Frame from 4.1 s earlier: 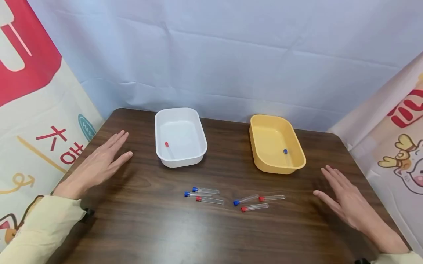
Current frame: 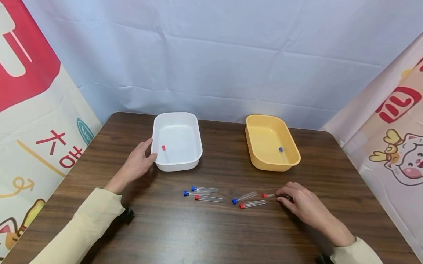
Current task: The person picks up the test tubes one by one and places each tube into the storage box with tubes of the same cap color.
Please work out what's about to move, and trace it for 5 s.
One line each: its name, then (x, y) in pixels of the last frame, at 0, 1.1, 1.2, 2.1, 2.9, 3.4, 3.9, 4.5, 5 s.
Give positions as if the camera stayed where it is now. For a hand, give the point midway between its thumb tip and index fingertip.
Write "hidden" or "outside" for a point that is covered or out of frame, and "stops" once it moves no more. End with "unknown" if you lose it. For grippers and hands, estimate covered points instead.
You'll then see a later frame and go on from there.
white plastic storage box: (176, 141) (178, 143) (179, 144) (183, 146) (186, 148) stops
clear test tube with red cap: (274, 196) (283, 197) (283, 196) (285, 195) (284, 196) (285, 197) (287, 200) stops
left hand: (159, 145) (159, 146) (159, 146) (162, 142) (164, 139) (165, 136) (167, 136) (169, 134) (170, 133)
right hand: (281, 197) (291, 200) (292, 200) (292, 199) (290, 199) (288, 196) (288, 195) (287, 196) (291, 199)

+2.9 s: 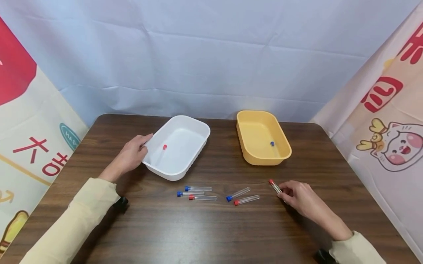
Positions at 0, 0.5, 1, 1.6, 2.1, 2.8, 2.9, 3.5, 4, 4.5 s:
left hand: (154, 140) (154, 137) (157, 136) (159, 134) (159, 133) (159, 131) (158, 131) (150, 140) (157, 154) (160, 158)

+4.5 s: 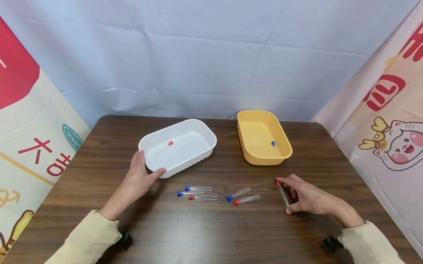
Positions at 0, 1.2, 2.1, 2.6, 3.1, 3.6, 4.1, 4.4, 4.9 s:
clear test tube with red cap: (283, 194) (284, 196) (285, 190) (279, 180) (268, 167) (253, 153) (238, 143) (231, 139) (217, 134)
left hand: (161, 158) (158, 157) (149, 154) stops
right hand: (285, 194) (285, 195) (287, 191) (282, 184) (271, 171) (257, 157) (242, 146) (234, 141) (221, 136)

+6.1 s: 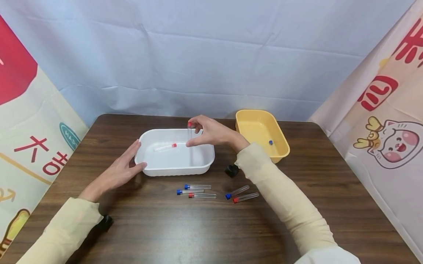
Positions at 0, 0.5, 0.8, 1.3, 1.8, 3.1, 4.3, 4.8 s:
clear test tube with red cap: (190, 133) (183, 139) (182, 143) (180, 145) (179, 148) (178, 153) stops
right hand: (193, 134) (187, 141) (186, 144) (183, 148) (182, 150) (187, 136) (217, 137) (235, 149)

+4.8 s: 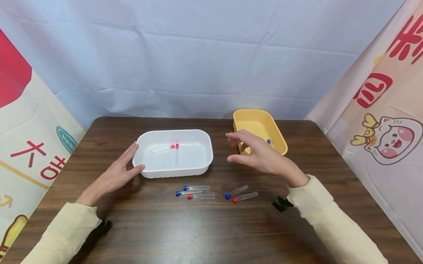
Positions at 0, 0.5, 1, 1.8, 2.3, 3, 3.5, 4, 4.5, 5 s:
clear test tube with red cap: (245, 197) (245, 197) (245, 197) (245, 197) (245, 198) (247, 204) (250, 206) (254, 207) stops
right hand: (232, 149) (250, 166) (257, 183) (255, 194) (253, 196) (255, 205) (257, 207) stops

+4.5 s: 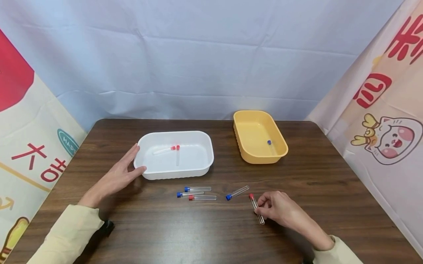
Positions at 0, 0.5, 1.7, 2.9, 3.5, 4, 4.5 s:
clear test tube with red cap: (256, 209) (257, 208) (256, 208) (257, 209) (260, 205) (257, 193) (246, 177)
right hand: (262, 209) (261, 207) (258, 208) (260, 210) (264, 204) (260, 194) (249, 179)

